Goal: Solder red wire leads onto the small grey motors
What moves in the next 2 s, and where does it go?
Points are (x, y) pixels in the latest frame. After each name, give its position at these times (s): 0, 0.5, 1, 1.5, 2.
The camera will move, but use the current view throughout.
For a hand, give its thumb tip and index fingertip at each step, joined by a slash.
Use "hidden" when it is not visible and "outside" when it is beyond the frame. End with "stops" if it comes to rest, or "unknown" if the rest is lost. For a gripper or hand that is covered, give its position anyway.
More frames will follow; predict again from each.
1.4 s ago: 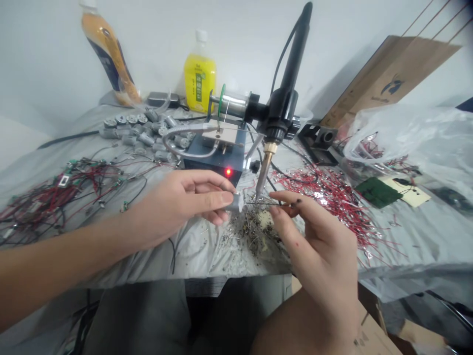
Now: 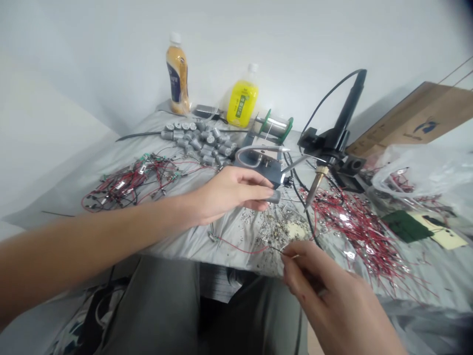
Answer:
red and black wire assembly: (255, 251) (357, 257) (413, 275) hidden hidden
left hand: (277, 193)/(274, 190) (279, 195)/(275, 192) (266, 194)/(270, 191) (264, 193)/(265, 190) (274, 196)/(261, 188)
right hand: (286, 261)/(282, 261) (414, 253)/(424, 246) outside outside (359, 236)/(361, 237)

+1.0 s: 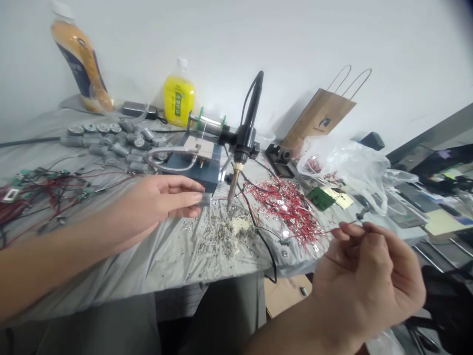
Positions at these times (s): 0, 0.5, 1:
right hand: (354, 225)/(359, 225) (352, 220)/(351, 220) (287, 215)/(290, 215)

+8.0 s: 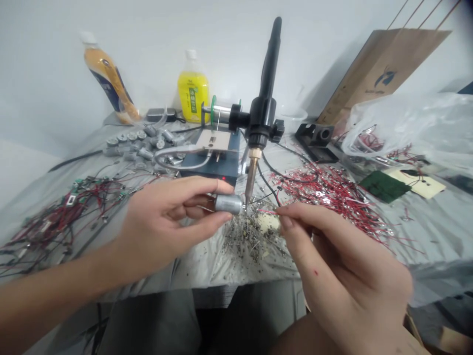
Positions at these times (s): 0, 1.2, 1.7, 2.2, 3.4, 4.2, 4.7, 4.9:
short red wire lead: (275, 211) (260, 213) stops
right hand: (287, 220)/(279, 217) (276, 219)/(269, 219) (280, 220)/(270, 220) (275, 220)/(267, 216) (280, 220)/(274, 222) stops

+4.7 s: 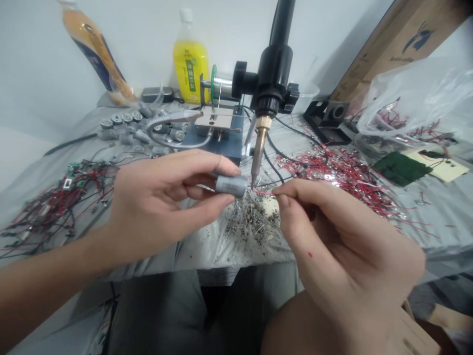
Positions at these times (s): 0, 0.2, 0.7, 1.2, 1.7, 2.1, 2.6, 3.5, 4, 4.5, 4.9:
left hand: (227, 196)/(239, 175) (226, 197)/(238, 176) (227, 197)/(239, 176) (229, 195)/(237, 174) (227, 197)/(237, 173) (232, 192)/(239, 171) (229, 194)/(238, 172) (229, 198)/(239, 173) (227, 195)/(238, 174) (225, 198)/(236, 179) (229, 200)/(234, 184)

